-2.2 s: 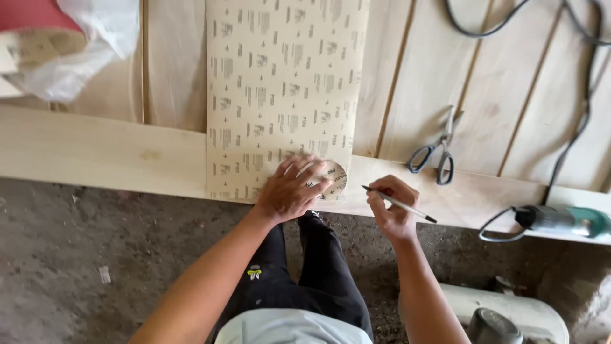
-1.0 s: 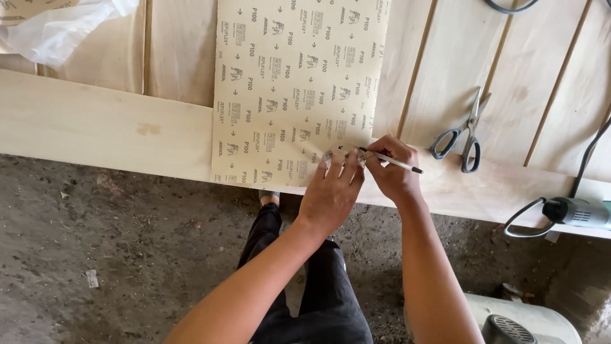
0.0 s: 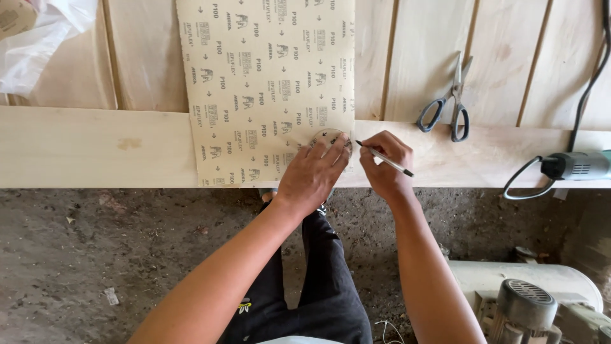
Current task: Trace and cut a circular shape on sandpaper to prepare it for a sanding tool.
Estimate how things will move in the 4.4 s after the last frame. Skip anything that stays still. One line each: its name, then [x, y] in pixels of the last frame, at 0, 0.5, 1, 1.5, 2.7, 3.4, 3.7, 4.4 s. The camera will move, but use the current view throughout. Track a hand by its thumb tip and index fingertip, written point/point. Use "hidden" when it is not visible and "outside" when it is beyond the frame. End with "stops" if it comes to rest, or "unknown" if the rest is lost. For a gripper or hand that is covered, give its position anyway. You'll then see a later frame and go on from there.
white pen with black ends: [385, 159] [381, 161] [381, 170] [380, 178] [354, 190] [334, 191] [342, 193] [332, 136]
left hand: [327, 165]/[345, 148] [326, 165]/[345, 146] [326, 167]/[348, 152] [327, 165]/[347, 152] [340, 144]/[327, 145] [349, 149]/[329, 148] [347, 141]/[328, 143] [358, 181]/[350, 162]
right hand: [366, 147]/[367, 147] [361, 151]/[362, 150] [363, 158]/[363, 158] [363, 165]/[363, 165] [335, 181]/[334, 178] [320, 167]/[316, 154] [330, 175]/[327, 174] [319, 147]/[312, 142]

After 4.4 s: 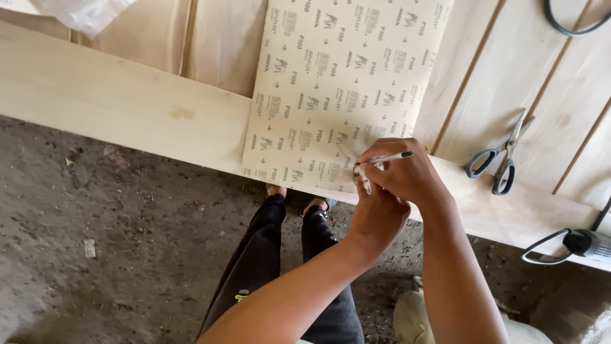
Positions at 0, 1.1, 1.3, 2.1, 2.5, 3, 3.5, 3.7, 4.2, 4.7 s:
white pen with black ends: [385, 159] [426, 156] [432, 167] [438, 176] [430, 176] [430, 189] [418, 179] [426, 194] [411, 212] [405, 204]
small round sandpaper disc: [372, 174] [379, 172] [382, 172] [382, 174] [381, 174] [378, 179] [376, 182] [378, 182] [384, 185] [384, 182]
left hand: [393, 208]/[389, 187] [395, 197]/[390, 180] [396, 198]/[395, 176] [393, 198]/[394, 176] [387, 204]/[396, 174] [384, 206]/[394, 176] [385, 205]/[395, 175] [383, 208]/[395, 176] [378, 213]/[379, 196] [372, 212]/[380, 187]
right hand: [369, 166]/[362, 160] [403, 157]/[402, 152] [409, 164]/[408, 159] [414, 170]/[416, 168] [407, 166]/[409, 168] [411, 181]/[413, 178] [398, 171]/[402, 171] [408, 180]/[408, 184] [392, 198]/[395, 193] [391, 193]/[392, 187]

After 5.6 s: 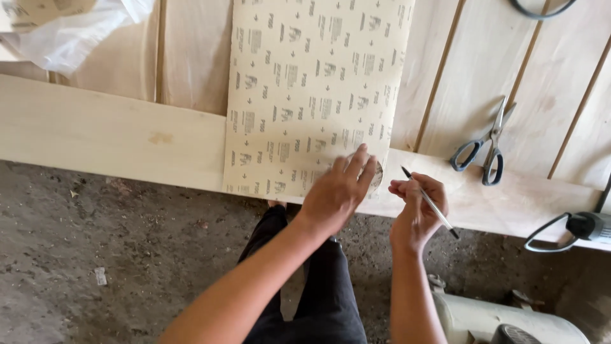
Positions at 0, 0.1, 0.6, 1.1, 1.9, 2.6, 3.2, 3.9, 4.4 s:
white pen with black ends: [430, 203] [423, 209] [422, 211] [370, 190] [370, 201] [364, 202] [360, 203] [358, 202] [362, 197]
small round sandpaper disc: [363, 173] [361, 175] [308, 178] [321, 174] [318, 173] stops
left hand: [346, 178]/[369, 154] [347, 174]/[373, 150] [299, 172]/[294, 150] [312, 170]/[311, 151] [318, 176]/[317, 161] [320, 181]/[328, 154] [322, 186]/[332, 160] [316, 173]/[330, 161] [319, 176]/[331, 163]
right hand: [414, 181]/[412, 177] [412, 187]/[407, 184] [405, 193]/[402, 186] [358, 177]/[359, 165] [356, 191]/[355, 189] [350, 193]/[350, 190] [346, 196]/[346, 191] [345, 195]/[345, 192] [348, 189]/[348, 187]

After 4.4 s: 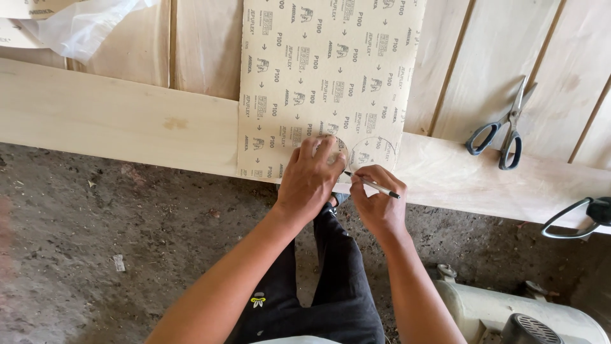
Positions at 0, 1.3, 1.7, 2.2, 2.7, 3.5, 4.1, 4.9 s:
white pen with black ends: [371, 184] [342, 113] [315, 115] [305, 133] [380, 74] [400, 111] [399, 124] [375, 155]
small round sandpaper disc: [326, 158] [327, 141] [329, 124] [333, 103] [326, 122] [340, 119] [342, 119] [343, 127]
left hand: [327, 165]/[339, 151] [365, 160]/[348, 128] [374, 141]/[352, 113] [371, 139]/[359, 116] [356, 143]/[342, 116] [345, 121]/[338, 130] [351, 116]/[341, 126] [342, 121]/[347, 127]
right hand: [357, 177]/[357, 175] [325, 116]/[324, 116] [302, 123]/[299, 121] [299, 145]/[297, 142] [358, 82]/[354, 82] [381, 115]/[380, 115] [382, 126]/[378, 126] [358, 154]/[360, 157]

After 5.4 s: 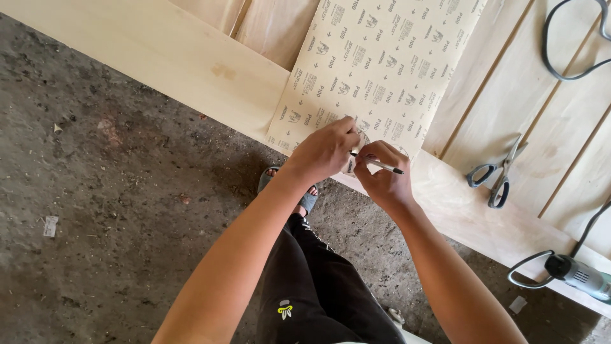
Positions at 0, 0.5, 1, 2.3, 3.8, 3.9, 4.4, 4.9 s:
white pen with black ends: [376, 162] [378, 167] [391, 165] [338, 149] [364, 167] [363, 166] [357, 163] [359, 139]
small round sandpaper disc: [347, 150] [349, 154] [351, 154] [309, 125] [312, 127] [312, 126] [311, 126] [307, 124]
left hand: [343, 146]/[352, 145] [350, 151]/[353, 150] [355, 165]/[359, 149] [303, 109]/[298, 100] [311, 145]/[324, 134] [307, 155]/[323, 134] [313, 145]/[322, 132] [313, 142]/[316, 131]
right hand: [359, 159]/[361, 157] [361, 161]/[362, 160] [373, 158]/[372, 160] [307, 148]/[331, 122] [351, 155]/[350, 153] [350, 153]/[352, 152] [344, 150]/[344, 151] [342, 129]/[345, 129]

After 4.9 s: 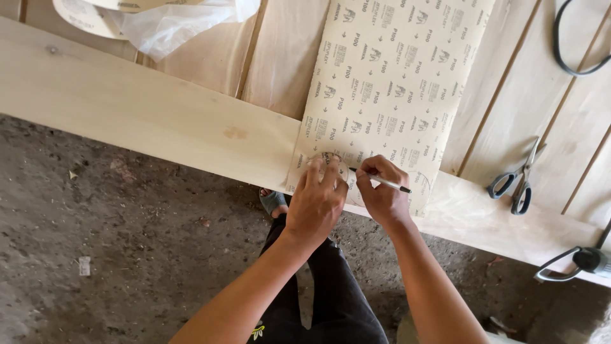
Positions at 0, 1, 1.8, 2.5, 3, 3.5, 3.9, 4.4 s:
white pen with black ends: [380, 180] [339, 114] [299, 140] [299, 153] [296, 137] [309, 83] [345, 65] [369, 87]
small round sandpaper disc: [326, 173] [315, 158] [324, 138] [326, 131] [323, 134] [306, 129] [304, 112] [313, 106]
left hand: [335, 190]/[335, 178] [355, 167]/[328, 146] [367, 147]/[347, 133] [370, 138]/[352, 121] [372, 144]/[351, 126] [334, 136]/[324, 127] [325, 124]/[323, 119] [324, 114]/[326, 116]
right hand: [361, 172]/[364, 170] [321, 125]/[323, 126] [293, 154]/[293, 153] [300, 169]/[300, 168] [296, 154]/[296, 154] [300, 100]/[298, 102] [325, 76]/[325, 75] [346, 92]/[348, 88]

